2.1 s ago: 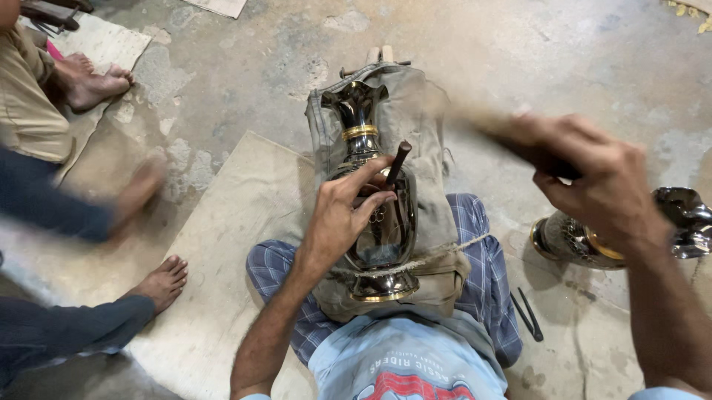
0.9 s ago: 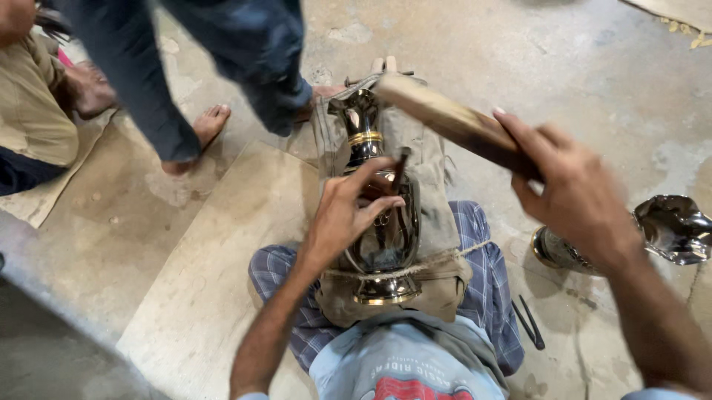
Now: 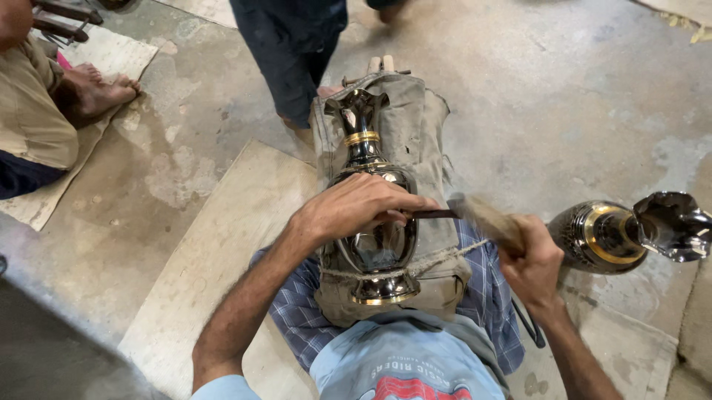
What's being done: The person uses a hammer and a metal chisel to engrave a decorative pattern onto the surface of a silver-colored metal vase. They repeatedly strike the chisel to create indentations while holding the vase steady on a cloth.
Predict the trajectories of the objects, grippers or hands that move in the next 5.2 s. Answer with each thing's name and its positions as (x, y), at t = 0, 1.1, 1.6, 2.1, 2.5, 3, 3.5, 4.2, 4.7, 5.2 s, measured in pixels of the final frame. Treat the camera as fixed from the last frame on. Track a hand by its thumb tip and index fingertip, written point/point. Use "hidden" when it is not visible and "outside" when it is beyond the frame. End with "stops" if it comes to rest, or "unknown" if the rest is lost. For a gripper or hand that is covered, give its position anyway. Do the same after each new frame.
dark metal chisel: (428, 213) (302, 183) (316, 180) (293, 181) (305, 184) (291, 190) (368, 186) (399, 188) (402, 186) (372, 185)
wooden mallet stick: (495, 226) (451, 188) (459, 184) (484, 195) (442, 197) (487, 213) (478, 176) (472, 169) (491, 159) (490, 131)
left hand: (407, 223)/(442, 202) (291, 164)/(307, 166) (303, 158)/(327, 161) (285, 163)/(304, 170) (291, 164)/(310, 168) (292, 181)/(301, 170) (378, 205)/(367, 163) (389, 209)/(400, 173) (390, 208)/(399, 174) (383, 203)/(367, 171)
right hand: (503, 234)/(506, 216) (435, 223)/(419, 177) (449, 235)/(433, 187) (447, 245)/(451, 205) (428, 242)/(414, 198) (442, 244)/(451, 219) (473, 229)/(480, 207) (505, 193)/(491, 158) (509, 175)/(492, 141) (497, 140)/(455, 120)

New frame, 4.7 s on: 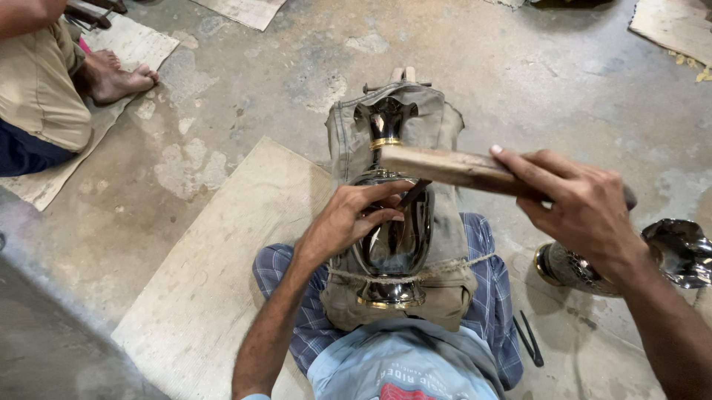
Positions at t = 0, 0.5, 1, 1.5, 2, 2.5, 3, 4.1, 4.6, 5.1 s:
dark metal chisel: (412, 196) (381, 192) (363, 196) (381, 191) (417, 203) (406, 186) (406, 192) (377, 187) (358, 197) (350, 207)
wooden mallet stick: (501, 176) (503, 148) (447, 130) (450, 129) (483, 183) (484, 191) (497, 175) (480, 128) (434, 122) (429, 129)
left hand: (398, 216)/(410, 183) (391, 210)/(378, 178) (381, 209)/(357, 183) (390, 213)/(377, 181) (405, 223)/(420, 193) (395, 210)/(404, 172) (396, 212)/(410, 179) (385, 205)/(374, 173) (378, 210)/(351, 187) (373, 216)/(344, 200)
right hand: (517, 193)/(504, 158) (509, 157)/(469, 135) (466, 140)/(416, 100) (492, 162)/(465, 107) (506, 203)/(496, 165) (518, 218)/(478, 174) (523, 196)/(507, 157) (497, 135)/(443, 117) (441, 120)/(382, 115) (400, 141)/(369, 116)

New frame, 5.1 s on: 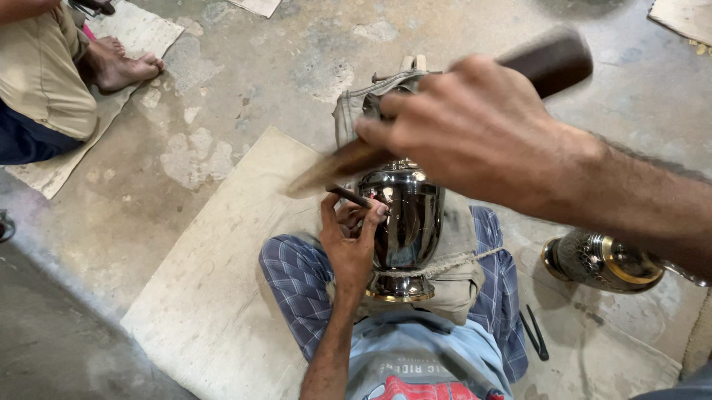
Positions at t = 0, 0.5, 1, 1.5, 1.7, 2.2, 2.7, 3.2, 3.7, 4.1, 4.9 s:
dark metal chisel: (356, 199) (352, 208) (358, 205) (350, 204) (350, 206) (353, 204) (351, 204) (354, 195) (370, 181) (387, 178) (391, 182)
wooden mallet stick: (439, 120) (415, 131) (446, 123) (419, 110) (392, 133) (367, 142) (389, 139) (399, 132) (418, 104) (492, 130) (508, 140)
left hand: (379, 208)/(350, 191) (379, 212)/(349, 200) (381, 211)/(356, 200) (376, 207)/(348, 200) (377, 207)/(349, 200) (378, 207)/(353, 195) (379, 205)/(353, 195) (381, 202)/(357, 190) (388, 199)/(365, 172) (395, 198)/(383, 166) (396, 204)/(385, 168)
right hand: (409, 133)/(378, 106) (389, 160)/(355, 129) (424, 141)/(385, 114) (419, 110)/(365, 96) (391, 124)/(340, 110) (375, 143)/(317, 118) (410, 133)/(353, 112) (411, 138)/(363, 106) (466, 117)/(412, 77) (506, 127)/(457, 95) (526, 150)/(487, 115)

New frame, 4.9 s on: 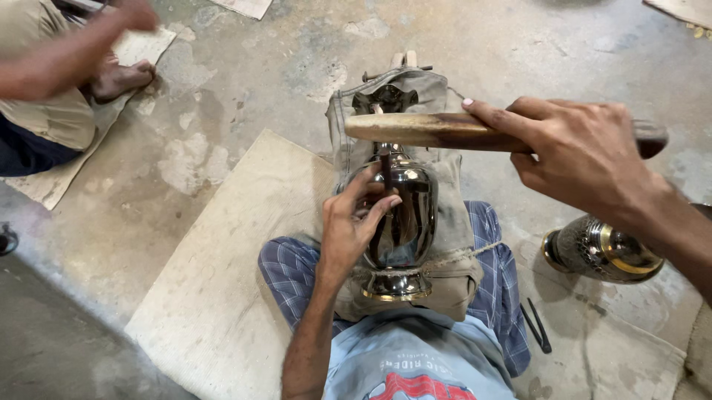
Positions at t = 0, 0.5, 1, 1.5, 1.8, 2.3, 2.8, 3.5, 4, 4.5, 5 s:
dark metal chisel: (387, 180) (389, 184) (394, 180) (390, 183) (371, 191) (355, 207) (356, 203) (364, 202) (374, 185) (399, 185) (425, 190)
wooden mallet stick: (503, 133) (496, 131) (501, 127) (489, 122) (463, 117) (411, 134) (477, 115) (469, 136) (436, 119) (464, 119) (512, 155)
left hand: (393, 202)/(381, 166) (394, 207)/(384, 169) (394, 206)/(389, 170) (393, 209)/(385, 171) (388, 210)/(368, 181) (380, 214)/(357, 202) (381, 208)/(354, 191) (383, 208)/(355, 186) (392, 207)/(369, 175) (401, 209)/(395, 172) (411, 217)/(426, 180)
right hand: (522, 143)/(481, 109) (514, 137)/(469, 111) (518, 130)/(474, 103) (521, 141)/(482, 96) (506, 136)/(454, 95) (446, 129)/(383, 103) (465, 113)/(413, 100) (460, 130)/(401, 117) (493, 140)/(452, 95) (505, 165)/(484, 110) (521, 204)/(524, 153)

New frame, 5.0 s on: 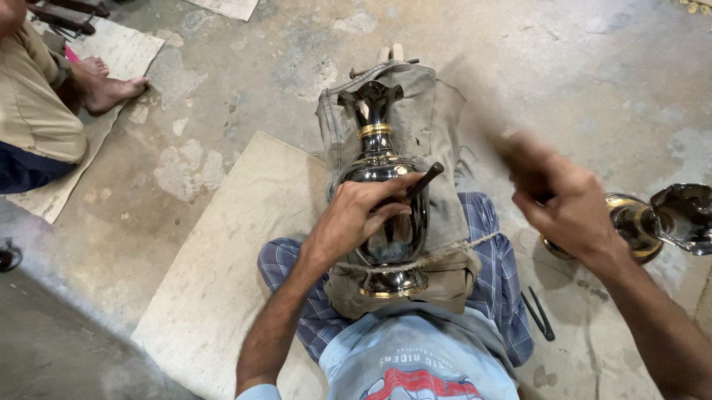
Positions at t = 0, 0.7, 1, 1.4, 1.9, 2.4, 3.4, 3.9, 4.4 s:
dark metal chisel: (421, 184) (435, 209) (432, 198) (432, 212) (430, 204) (412, 188) (409, 200) (405, 185) (386, 178)
wooden mallet stick: (506, 144) (509, 218) (488, 223) (525, 220) (495, 219) (531, 221) (485, 190) (465, 158) (463, 139)
left hand: (407, 212)/(421, 173) (406, 225)/(440, 197) (406, 218)/(436, 186) (405, 221)/(442, 204) (403, 217)/(433, 191) (393, 210)/(416, 174) (392, 218)/(419, 187) (392, 208)/(404, 174) (382, 205)/(381, 172)
right hand: (518, 193)/(518, 142) (511, 223)/(517, 194) (498, 239)/(491, 199) (520, 218)/(522, 208) (509, 227)/(516, 201) (450, 253)/(458, 246) (515, 202)/(520, 168) (511, 187)/(493, 142) (499, 168)/(474, 133)

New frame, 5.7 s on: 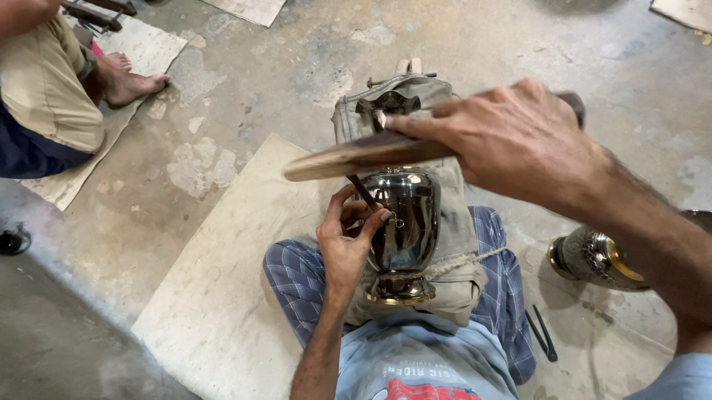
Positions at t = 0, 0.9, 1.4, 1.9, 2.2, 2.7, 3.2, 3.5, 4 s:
dark metal chisel: (366, 194) (400, 191) (403, 193) (427, 210) (409, 220) (359, 178) (348, 193) (347, 196) (347, 200)
wooden mallet stick: (434, 141) (474, 168) (478, 157) (502, 200) (503, 229) (497, 192) (496, 147) (388, 106) (407, 128)
left hand: (386, 214)/(361, 187) (400, 217)/(393, 178) (404, 221)/(408, 181) (403, 231)/(429, 203) (399, 238)/(431, 219) (378, 193)/(360, 168) (375, 197)/(349, 185) (375, 198)/(348, 190) (377, 202)/(347, 192)
right hand: (466, 133)/(404, 126) (492, 178)/(472, 154) (511, 196)/(501, 165) (524, 221)/(524, 194) (528, 225)/(528, 212) (525, 221)/(519, 191) (497, 156)/(463, 134) (432, 118)/(389, 80) (379, 146)/(335, 124)

